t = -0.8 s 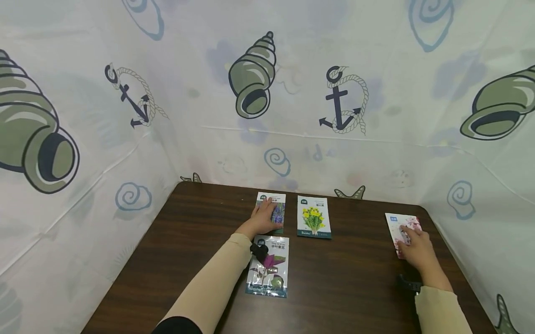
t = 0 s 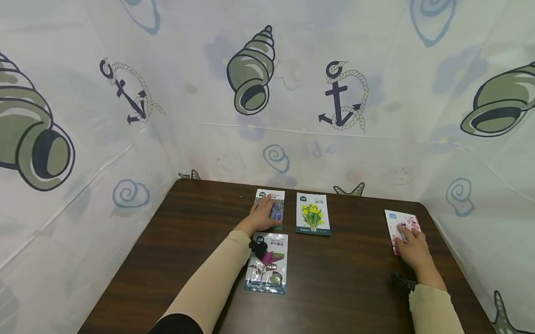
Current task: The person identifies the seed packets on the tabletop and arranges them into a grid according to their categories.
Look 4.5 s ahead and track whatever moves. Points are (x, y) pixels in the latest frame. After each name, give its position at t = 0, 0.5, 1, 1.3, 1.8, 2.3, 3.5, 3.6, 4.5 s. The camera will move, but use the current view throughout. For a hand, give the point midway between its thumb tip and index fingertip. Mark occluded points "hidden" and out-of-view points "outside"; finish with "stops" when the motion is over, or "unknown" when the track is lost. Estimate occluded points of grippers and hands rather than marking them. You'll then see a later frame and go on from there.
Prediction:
pink and white flower seed packet: (405, 233) (403, 235) (398, 241) (396, 243) (391, 247) (386, 253) (366, 267) (364, 267) (339, 273)
right hand: (391, 231) (388, 234) (384, 239) (381, 242) (376, 246) (370, 251) (351, 266) (350, 266) (325, 271)

